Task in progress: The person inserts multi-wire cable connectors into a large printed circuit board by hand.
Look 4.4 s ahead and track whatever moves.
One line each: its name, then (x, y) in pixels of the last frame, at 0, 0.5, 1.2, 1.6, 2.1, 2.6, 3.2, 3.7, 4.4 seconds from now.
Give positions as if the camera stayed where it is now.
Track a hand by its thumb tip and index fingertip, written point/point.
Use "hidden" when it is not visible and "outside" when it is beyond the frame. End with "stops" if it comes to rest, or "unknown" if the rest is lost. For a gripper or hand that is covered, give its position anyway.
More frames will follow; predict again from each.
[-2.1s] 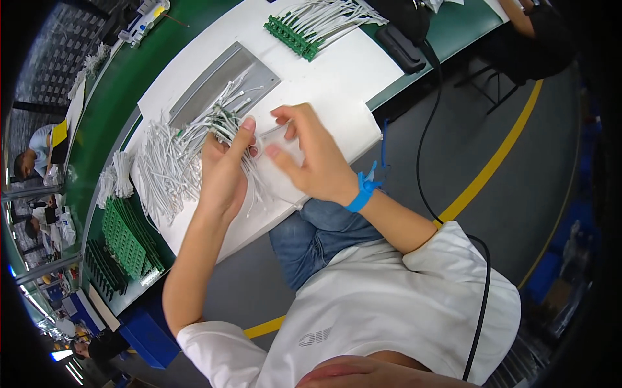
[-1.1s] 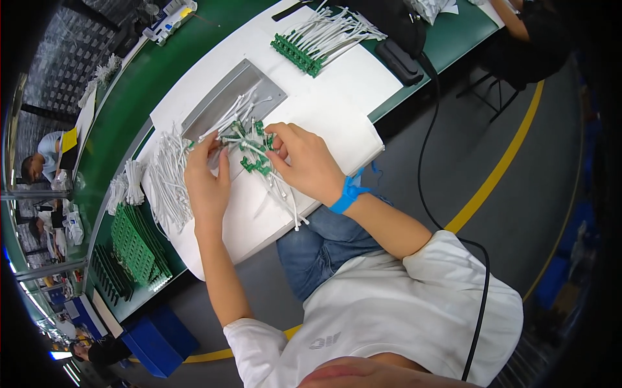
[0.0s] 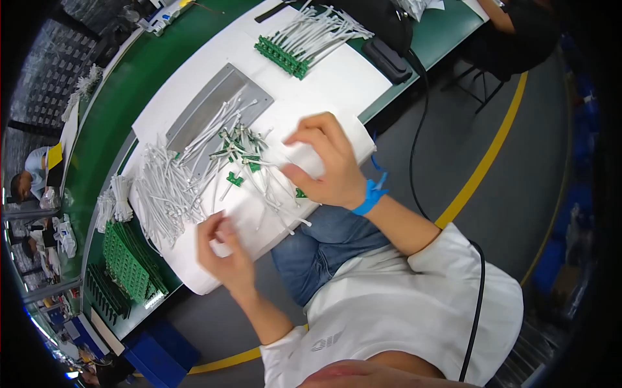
green circuit board strip with white wires: (283, 55) (283, 55) (283, 55) (283, 55) (283, 55) (283, 55) (277, 19) (245, 246) (262, 240)
left hand: (222, 219)/(216, 213) (299, 260)/(298, 261) (244, 182)/(222, 168) (274, 178)/(224, 156) (280, 167)/(226, 146) (272, 165)/(223, 147) (231, 156)/(211, 132) (243, 260)/(257, 252) (281, 239)/(281, 241)
right hand: (287, 172)/(296, 149) (326, 216)/(332, 203) (287, 163)/(301, 154) (262, 142)/(274, 140) (269, 106)/(282, 109) (266, 103)/(281, 103) (296, 50)/(307, 45) (417, 313)/(420, 280) (271, 231)/(300, 234)

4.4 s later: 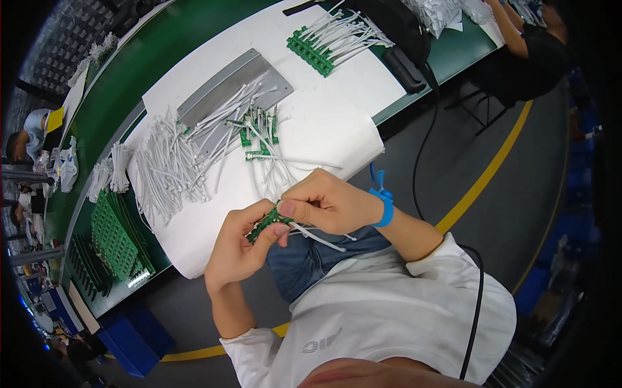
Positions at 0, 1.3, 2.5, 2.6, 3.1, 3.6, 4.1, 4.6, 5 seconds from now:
green circuit board strip with white wires: (269, 222) (251, 206) (245, 195) (238, 188) (231, 177) (233, 177) (237, 168) (235, 177) (230, 170)
left hand: (286, 225)/(285, 227) (271, 204)/(273, 202) (263, 193)/(261, 193) (257, 190)/(257, 190) (248, 180)/(243, 171) (249, 180)/(245, 168) (245, 174)/(243, 164) (244, 176)/(244, 174) (238, 174)/(241, 169)
right hand: (280, 213)/(307, 221) (261, 180)/(289, 188) (259, 174)/(278, 188) (255, 154)/(278, 167) (253, 169)/(269, 171) (247, 142)/(273, 161) (250, 161)/(266, 160) (244, 136)/(263, 144) (246, 163)/(261, 158)

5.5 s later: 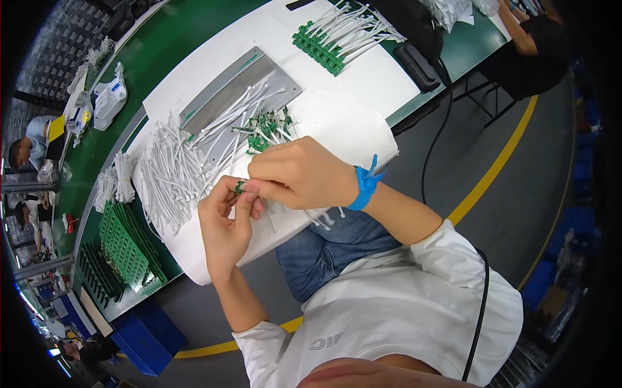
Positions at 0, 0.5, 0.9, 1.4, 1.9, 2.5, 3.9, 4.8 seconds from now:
green circuit board strip with white wires: (319, 49) (319, 49) (319, 49) (322, 48) (278, 116) (280, 232) (241, 231) (232, 214)
left hand: (253, 190)/(255, 195) (249, 192)/(249, 191) (240, 150)/(236, 159) (220, 144)/(218, 169) (254, 109)/(270, 101) (290, 235)/(286, 230) (264, 221)/(262, 218) (253, 206)/(250, 192)
right hand: (252, 185)/(266, 182) (255, 171)/(271, 187) (284, 110)/(301, 119) (327, 71)/(346, 62) (299, 167)/(319, 162) (289, 224)/(309, 214) (256, 202)/(281, 210) (242, 195)/(266, 186)

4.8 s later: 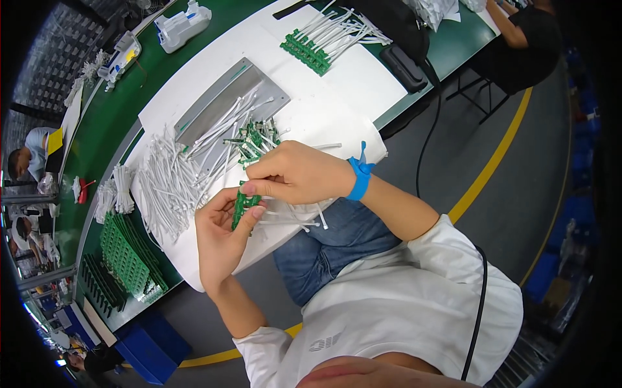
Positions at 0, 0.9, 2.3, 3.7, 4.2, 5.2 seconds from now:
green circuit board strip with white wires: (244, 207) (235, 198) (254, 184) (241, 163) (255, 134) hidden
green circuit board strip with white wires: (306, 52) (306, 52) (306, 52) (306, 52) (310, 54) (253, 247)
left hand: (262, 205)/(258, 193) (251, 196)/(251, 192) (264, 189)/(264, 183) (246, 171)/(243, 171) (259, 150)/(236, 167) (263, 251)/(266, 242)
right hand: (252, 193)/(275, 184) (251, 178)/(268, 175) (253, 172)/(272, 178) (247, 147)/(268, 148) (316, 67)/(331, 60) (359, 198)/(354, 182)

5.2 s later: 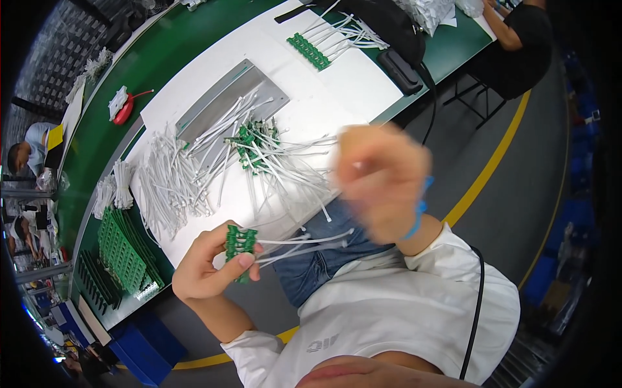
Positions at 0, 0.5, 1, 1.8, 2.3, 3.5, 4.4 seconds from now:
green circuit board strip with white wires: (240, 248) (232, 234) (239, 223) (231, 200) (232, 209) (238, 194) (243, 211)
left hand: (248, 253)/(252, 244) (247, 239)/(245, 240) (252, 232)/(249, 229) (245, 201)/(251, 201) (248, 206)/(254, 202) (253, 196)/(248, 175) (264, 217)/(261, 218)
right hand: (331, 214)/(331, 195) (246, 229)/(268, 229) (249, 214)/(268, 228) (246, 190)/(267, 185) (253, 145)/(274, 156) (261, 119)/(288, 128) (259, 187)/(269, 213)

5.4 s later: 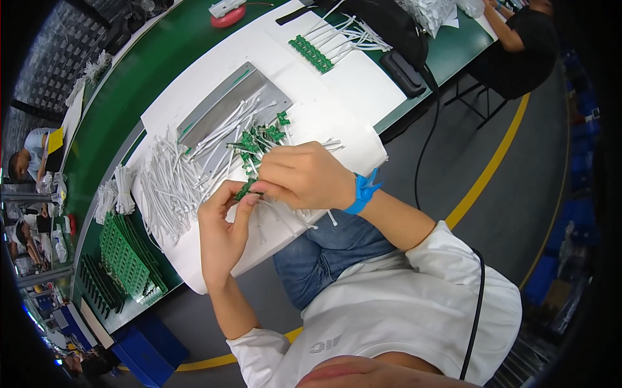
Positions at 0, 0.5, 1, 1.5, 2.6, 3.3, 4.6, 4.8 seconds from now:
green circuit board strip with white wires: (246, 190) (238, 212) (234, 187) (249, 194) hidden hidden hidden hidden
green circuit board strip with white wires: (311, 54) (311, 54) (311, 54) (311, 54) (310, 51) (207, 205) (256, 202) (257, 201)
left hand: (254, 195)/(254, 192) (247, 207)/(252, 208) (250, 194)/(244, 173) (262, 201)/(264, 198) (226, 157)/(226, 186) (199, 179)/(218, 179) (263, 198)/(270, 199) (268, 198)/(272, 205)
right hand: (258, 187)/(272, 180) (253, 192)/(272, 203) (273, 124)/(294, 127) (260, 192)/(269, 192) (311, 64)/(331, 55) (357, 168)/(362, 170) (268, 184)/(277, 190) (262, 191)/(271, 206)

